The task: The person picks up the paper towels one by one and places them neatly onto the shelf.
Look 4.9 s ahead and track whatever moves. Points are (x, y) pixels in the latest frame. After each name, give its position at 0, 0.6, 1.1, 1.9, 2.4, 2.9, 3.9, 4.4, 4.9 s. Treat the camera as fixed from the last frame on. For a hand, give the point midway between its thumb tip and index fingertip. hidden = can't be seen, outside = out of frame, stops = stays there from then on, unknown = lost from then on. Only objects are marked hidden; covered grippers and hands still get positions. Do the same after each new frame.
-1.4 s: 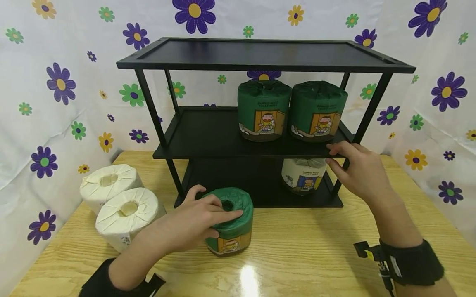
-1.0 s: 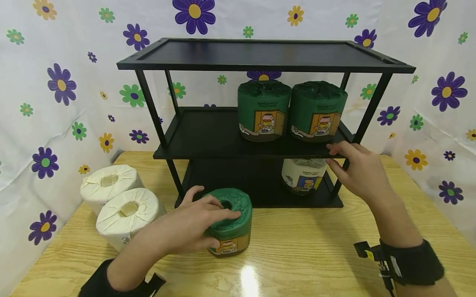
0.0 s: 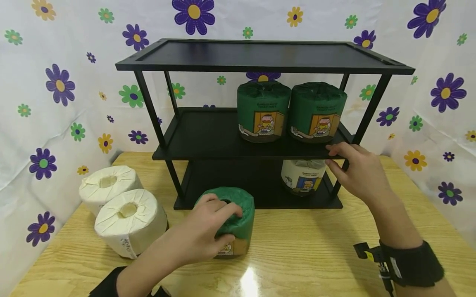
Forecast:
green-wrapped paper roll: (225, 223) (207, 182) (197, 138) (202, 110) stops
white-wrapped paper roll: (132, 223) (132, 223) (132, 223) (132, 223) (132, 223) (132, 223) (132, 223) (132, 223) (139, 232)
left hand: (230, 222) (207, 195) (202, 152) (207, 111) (206, 102) (191, 120) (161, 191) (151, 208) (150, 211)

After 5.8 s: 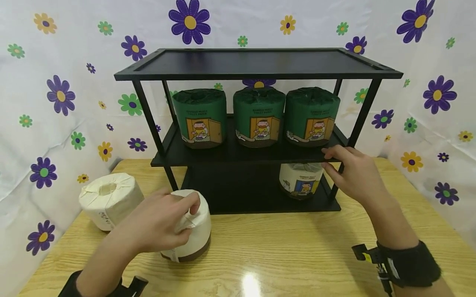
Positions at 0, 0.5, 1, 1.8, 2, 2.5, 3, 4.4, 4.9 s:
white-wrapped paper roll: (182, 226) (209, 197) (219, 192) (238, 189) (241, 188) (243, 184) (246, 179) (251, 177) (252, 177)
left hand: (186, 217) (204, 197) (215, 192) (237, 188) (241, 185) (245, 180) (251, 170) (251, 171) (257, 170)

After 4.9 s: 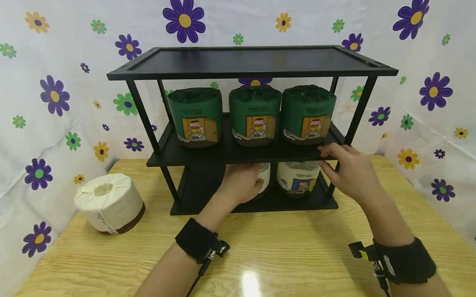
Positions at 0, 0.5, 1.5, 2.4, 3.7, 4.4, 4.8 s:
left hand: (254, 169) (253, 168) (247, 168) (242, 167) (248, 169) (245, 169) (244, 169)

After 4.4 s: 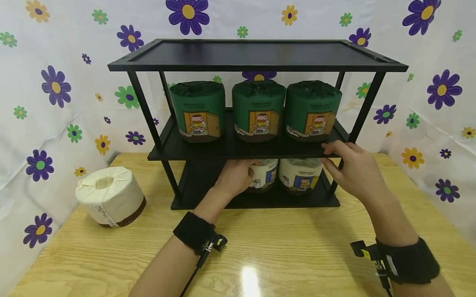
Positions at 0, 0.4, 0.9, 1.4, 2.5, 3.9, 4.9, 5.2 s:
white-wrapped paper roll: (111, 196) (111, 196) (111, 196) (111, 196) (111, 196) (129, 221) (181, 238) (195, 233)
left hand: (247, 165) (246, 166) (249, 166) (239, 177) (152, 164) (141, 197) (199, 222) (215, 215)

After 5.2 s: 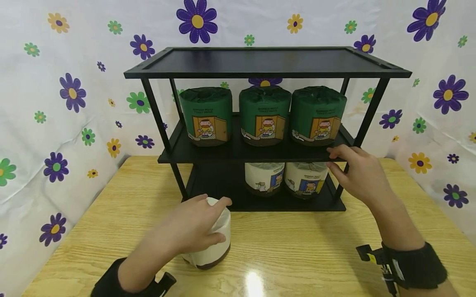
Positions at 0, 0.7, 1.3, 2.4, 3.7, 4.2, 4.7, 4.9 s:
white-wrapped paper roll: (203, 233) (211, 227) (212, 224) (212, 221) stops
left hand: (222, 217) (219, 222) (213, 224) (220, 219) (202, 217) (197, 213) (219, 216) (218, 215)

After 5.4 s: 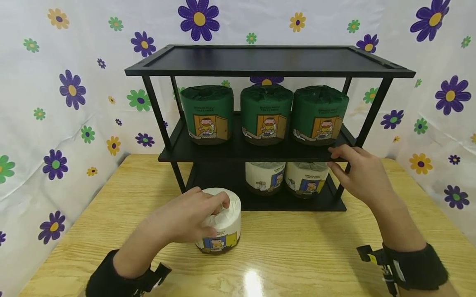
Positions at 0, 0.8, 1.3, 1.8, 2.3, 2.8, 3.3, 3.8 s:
white-wrapped paper roll: (216, 220) (215, 203) (217, 183) (215, 176) stops
left hand: (216, 219) (218, 202) (218, 182) (219, 170) (219, 176) (194, 158) stops

